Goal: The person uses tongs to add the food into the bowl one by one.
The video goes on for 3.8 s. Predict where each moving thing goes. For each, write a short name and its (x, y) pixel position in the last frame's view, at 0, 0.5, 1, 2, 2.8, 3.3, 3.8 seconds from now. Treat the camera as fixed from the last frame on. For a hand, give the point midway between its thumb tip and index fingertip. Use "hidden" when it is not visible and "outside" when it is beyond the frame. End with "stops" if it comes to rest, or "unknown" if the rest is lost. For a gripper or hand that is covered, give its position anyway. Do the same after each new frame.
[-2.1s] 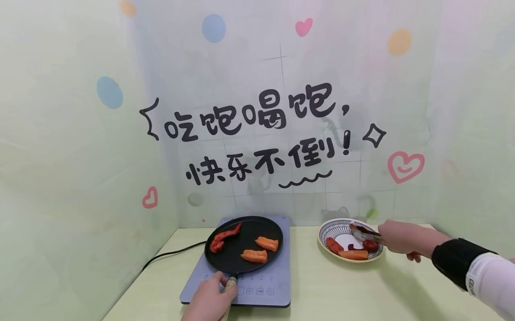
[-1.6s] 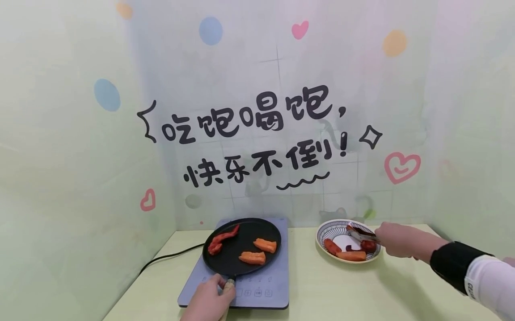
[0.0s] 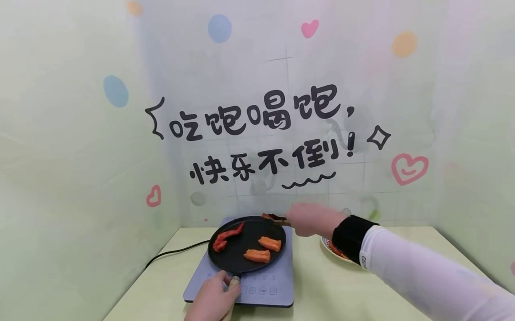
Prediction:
metal tongs with red handle: (280, 220) (264, 231) (259, 232) (280, 217) (323, 212) (332, 216) (344, 222)
small red chicken wing: (268, 217) (253, 227) (252, 225) (258, 231) stops
right hand: (293, 226) (272, 238) (270, 239) (293, 226) (336, 221) (345, 226) (356, 238)

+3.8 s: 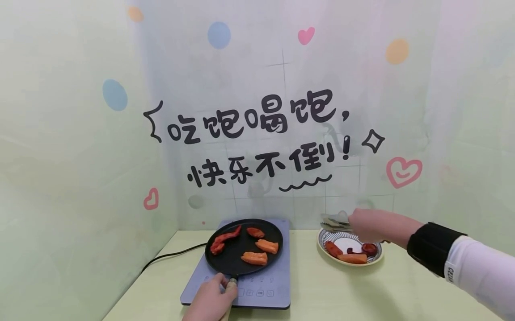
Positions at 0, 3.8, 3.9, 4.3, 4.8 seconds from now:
metal tongs with red handle: (340, 223) (346, 246) (346, 247) (348, 243) (342, 229)
plump red chicken wing: (332, 249) (336, 242) (336, 242) (338, 238) (332, 225)
right hand: (352, 238) (357, 254) (357, 253) (357, 252) (355, 243)

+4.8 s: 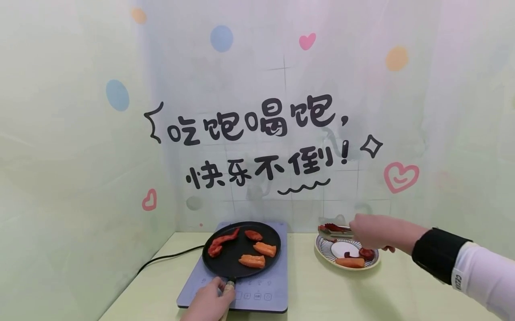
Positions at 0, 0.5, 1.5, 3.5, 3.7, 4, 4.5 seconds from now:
metal tongs with red handle: (340, 232) (327, 222) (259, 240) (243, 269) (244, 269) (249, 265) (288, 253)
plump red chicken wing: (331, 228) (316, 217) (241, 233) (230, 262) (229, 262) (228, 266) (228, 266)
right hand: (353, 246) (338, 234) (273, 252) (257, 281) (257, 279) (261, 277) (295, 271)

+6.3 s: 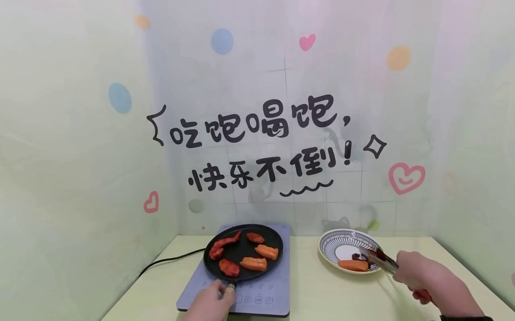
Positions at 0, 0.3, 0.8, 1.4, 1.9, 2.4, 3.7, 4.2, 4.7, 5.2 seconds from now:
metal tongs with red handle: (385, 261) (385, 261) (384, 248) (355, 239) (327, 239) (293, 236) (258, 262) (256, 263) (265, 248) (298, 225)
round dark red meat piece: (374, 255) (375, 255) (370, 232) (340, 219) (309, 217) (274, 214) (241, 247) (240, 250) stops
right hand: (389, 276) (388, 273) (381, 261) (351, 254) (322, 252) (286, 247) (261, 277) (259, 277) (265, 262) (296, 242)

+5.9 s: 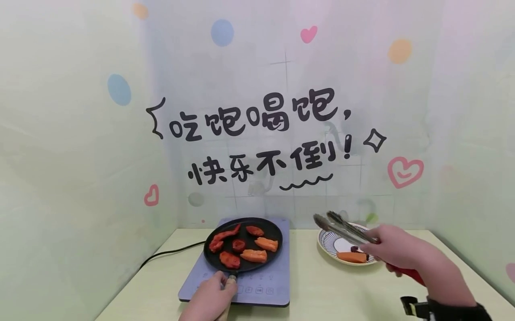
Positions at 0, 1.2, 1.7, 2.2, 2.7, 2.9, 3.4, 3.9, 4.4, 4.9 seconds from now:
metal tongs with red handle: (357, 234) (376, 251) (376, 240) (376, 255) (376, 254) (377, 249) (372, 244) (337, 221) (294, 229) (291, 237)
orange food strip: (352, 257) (350, 249) (353, 246) (354, 244) (351, 243) (351, 241) (347, 239) (315, 212) (273, 218) (271, 227)
right hand: (351, 250) (379, 263) (378, 255) (381, 266) (383, 265) (383, 261) (380, 257) (337, 238) (300, 241) (294, 247)

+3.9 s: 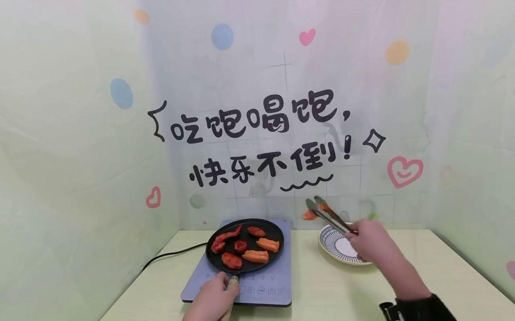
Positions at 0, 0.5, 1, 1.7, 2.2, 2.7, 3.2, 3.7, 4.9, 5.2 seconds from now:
metal tongs with red handle: (337, 221) (295, 229) (292, 237) (296, 240) (315, 237) (312, 240) (309, 241) (328, 231) (397, 250) (397, 253)
orange food strip: (315, 212) (274, 219) (272, 228) (274, 236) (274, 236) (274, 234) stops
right hand: (338, 238) (301, 241) (295, 247) (297, 250) (324, 249) (319, 254) (314, 254) (336, 246) (407, 259) (405, 261)

